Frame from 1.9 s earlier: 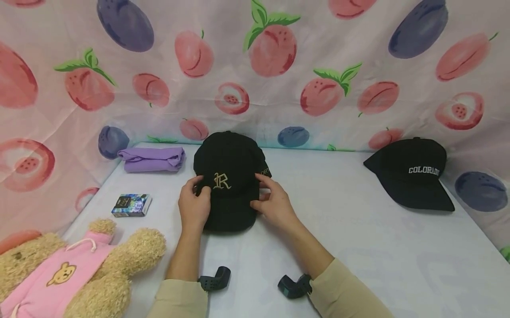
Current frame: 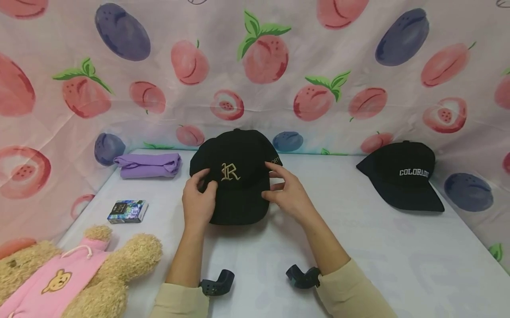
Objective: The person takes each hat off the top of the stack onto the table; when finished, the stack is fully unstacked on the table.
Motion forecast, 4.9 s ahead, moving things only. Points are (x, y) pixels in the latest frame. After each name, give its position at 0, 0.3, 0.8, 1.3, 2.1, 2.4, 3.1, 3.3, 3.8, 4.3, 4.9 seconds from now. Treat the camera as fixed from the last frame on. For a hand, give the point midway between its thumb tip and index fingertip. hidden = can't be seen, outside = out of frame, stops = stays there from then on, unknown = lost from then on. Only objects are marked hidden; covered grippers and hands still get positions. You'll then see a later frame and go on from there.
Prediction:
black cap with gold R: (237, 175) (240, 174) (250, 169) (256, 164) (272, 159) (279, 157) (297, 156) (301, 158) (307, 160) (316, 159) (328, 163)
left hand: (213, 175) (214, 174) (223, 168) (228, 164) (245, 157) (253, 156) (271, 155) (277, 155) (284, 159) (294, 161) (308, 166)
right hand: (265, 178) (267, 177) (276, 171) (282, 167) (300, 163) (307, 161) (325, 160) (330, 161) (334, 163) (345, 163) (355, 162)

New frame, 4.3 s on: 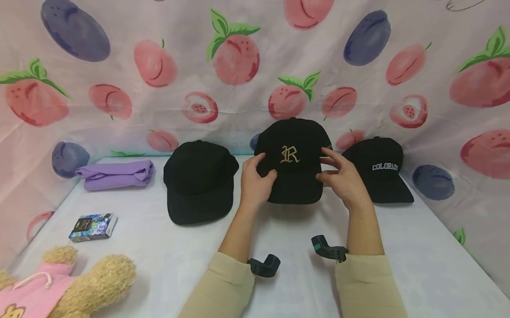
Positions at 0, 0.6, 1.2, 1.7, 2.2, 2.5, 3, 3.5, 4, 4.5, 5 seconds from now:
black cap with gold R: (292, 159) (304, 162) (310, 165) (314, 166) stops
left hand: (271, 161) (285, 166) (294, 170) (299, 173) (302, 175) (301, 174) (302, 173) (304, 173) (305, 173) (305, 174) (298, 174)
right hand: (320, 161) (330, 160) (335, 163) (337, 164) (337, 165) (336, 166) (337, 166) (338, 167) (341, 167) stops

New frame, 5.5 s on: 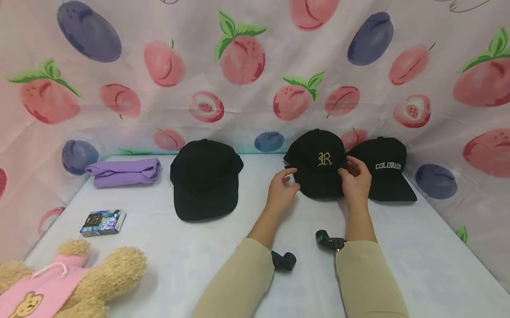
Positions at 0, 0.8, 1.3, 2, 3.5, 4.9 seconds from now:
left hand: (298, 177) (280, 178) (276, 177) (265, 172) (221, 151) (180, 151)
right hand: (345, 162) (331, 156) (326, 153) (311, 157) (291, 151) (266, 151)

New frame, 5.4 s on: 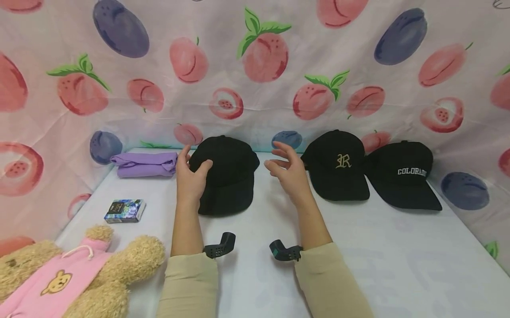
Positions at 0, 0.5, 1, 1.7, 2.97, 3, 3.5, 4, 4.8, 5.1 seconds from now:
plain black cap: (225, 174) (225, 174) (225, 174) (224, 175) (225, 173) (225, 173) (226, 169) (228, 162) (234, 154) (239, 154)
left hand: (201, 153) (195, 155) (193, 165) (198, 172) (204, 167) (204, 167) (204, 163) (205, 157) (212, 150) (218, 149)
right hand: (270, 152) (259, 158) (254, 167) (251, 174) (250, 172) (250, 172) (252, 168) (255, 161) (264, 154) (269, 152)

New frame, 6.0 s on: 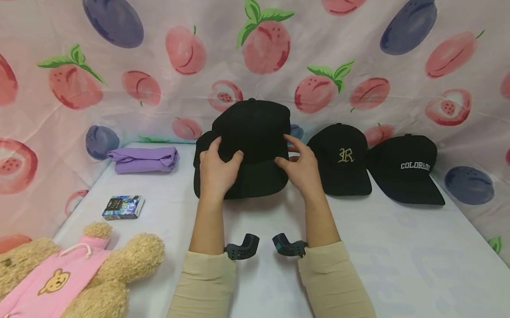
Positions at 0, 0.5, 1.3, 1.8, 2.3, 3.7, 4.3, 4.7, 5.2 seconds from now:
plain black cap: (252, 148) (259, 147) (267, 147) (278, 150) (283, 153) (277, 158) (279, 157) (283, 157) (283, 156)
left hand: (232, 144) (238, 144) (246, 143) (257, 146) (262, 151) (258, 157) (267, 160) (269, 159) (271, 161)
right hand: (281, 146) (288, 147) (296, 147) (305, 148) (311, 151) (302, 159) stops

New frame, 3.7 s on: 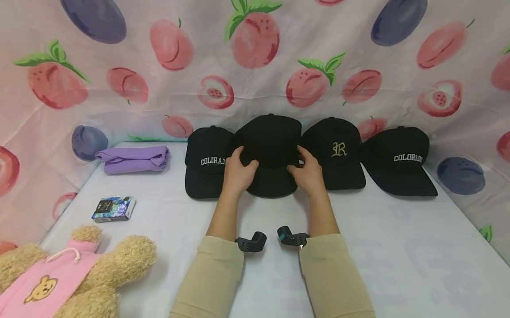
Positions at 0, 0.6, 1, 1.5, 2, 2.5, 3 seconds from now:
left hand: (250, 154) (259, 156) (262, 155) (264, 158) stops

